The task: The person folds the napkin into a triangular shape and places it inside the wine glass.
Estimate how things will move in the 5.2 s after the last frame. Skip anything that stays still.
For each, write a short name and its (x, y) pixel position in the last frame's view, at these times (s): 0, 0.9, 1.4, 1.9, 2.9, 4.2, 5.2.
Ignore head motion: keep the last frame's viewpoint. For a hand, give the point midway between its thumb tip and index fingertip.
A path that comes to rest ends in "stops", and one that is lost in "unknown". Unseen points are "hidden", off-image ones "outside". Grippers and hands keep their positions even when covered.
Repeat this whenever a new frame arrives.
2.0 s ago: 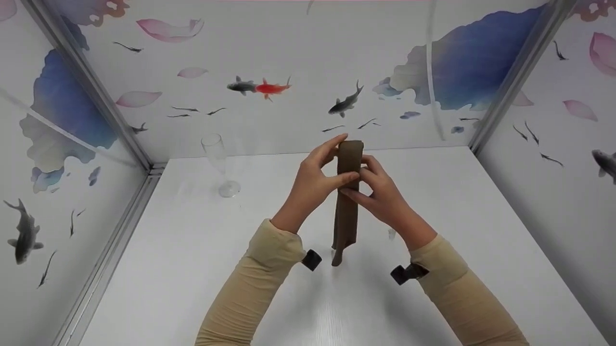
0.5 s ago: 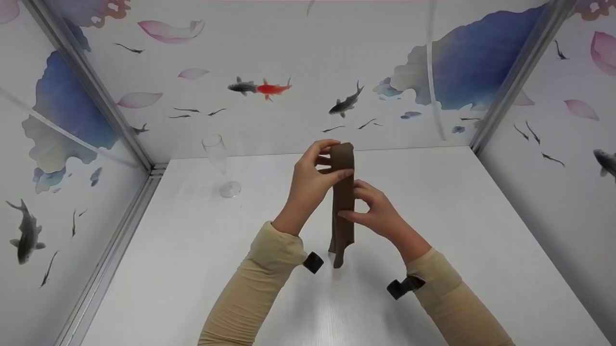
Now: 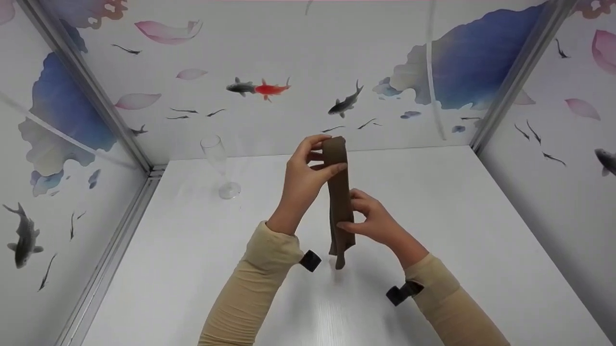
brown cloth napkin: (340, 197) (332, 189) (335, 193) (336, 195) (347, 194) (368, 191) (368, 190)
left hand: (342, 153) (330, 147) (335, 154) (340, 156) (321, 159) (224, 157) (228, 158)
right hand: (340, 218) (338, 215) (340, 200) (340, 201) (351, 198) (374, 192) (373, 192)

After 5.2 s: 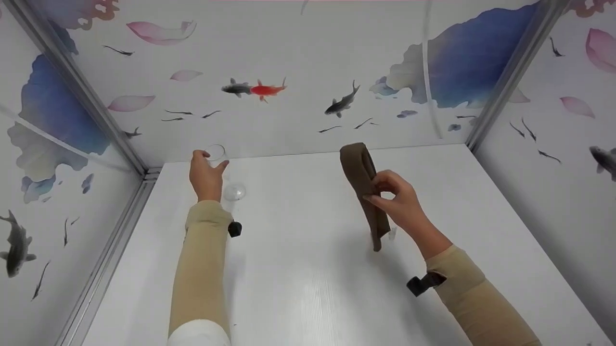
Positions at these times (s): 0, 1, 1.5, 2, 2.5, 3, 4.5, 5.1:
brown cloth napkin: (367, 191) (371, 181) (369, 178) (367, 175) (370, 175) (372, 172) (372, 154) (376, 145)
clear wine glass: (224, 172) (252, 180) (280, 188) (310, 198) (328, 209) (333, 213) stops
left hand: (225, 160) (250, 156) (279, 165) (310, 176) (330, 186) (337, 191) stops
right hand: (372, 192) (375, 176) (374, 171) (370, 169) (374, 169) (374, 169) (380, 157) (375, 152)

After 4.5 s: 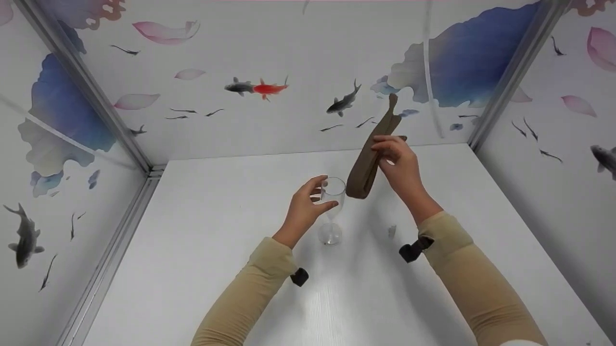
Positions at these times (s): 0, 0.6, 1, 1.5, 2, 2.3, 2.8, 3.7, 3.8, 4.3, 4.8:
brown cloth napkin: (372, 152) (375, 142) (374, 126) (363, 116) (357, 107) (355, 106) (350, 112) (345, 117) (346, 118) (344, 119) (340, 125)
left hand: (337, 191) (337, 191) (339, 184) (354, 171) (350, 169) (348, 170) (343, 173) (338, 177) (338, 176) (337, 177) (336, 181)
right hand: (379, 155) (374, 149) (365, 148) (358, 144) (359, 142) (357, 143) (350, 147) (337, 164) (338, 164) (339, 166) (339, 175)

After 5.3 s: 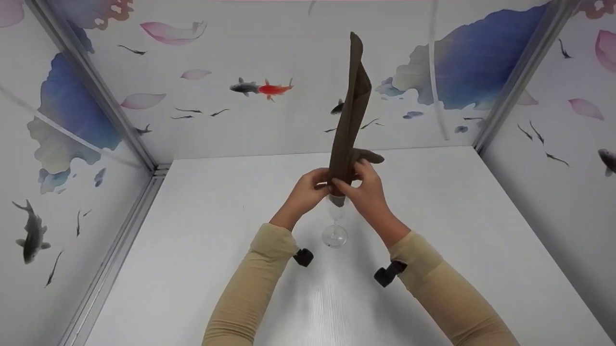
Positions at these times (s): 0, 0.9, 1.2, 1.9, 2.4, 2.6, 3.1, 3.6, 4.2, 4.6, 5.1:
brown cloth napkin: (349, 127) (347, 135) (346, 137) (337, 148) (333, 153) (335, 154) (335, 156) (334, 162) (333, 169) (334, 173) (335, 173)
left hand: (340, 179) (343, 183) (348, 189) (344, 188) stops

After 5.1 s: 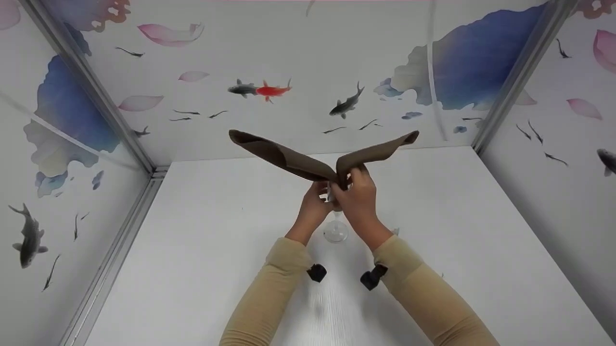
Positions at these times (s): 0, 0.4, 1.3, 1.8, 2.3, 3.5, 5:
left hand: (341, 189) (344, 187) (345, 187) (345, 188) (343, 189) (332, 178) unknown
right hand: (342, 177) (345, 174) (346, 177) (345, 179) (345, 180) (364, 181) unknown

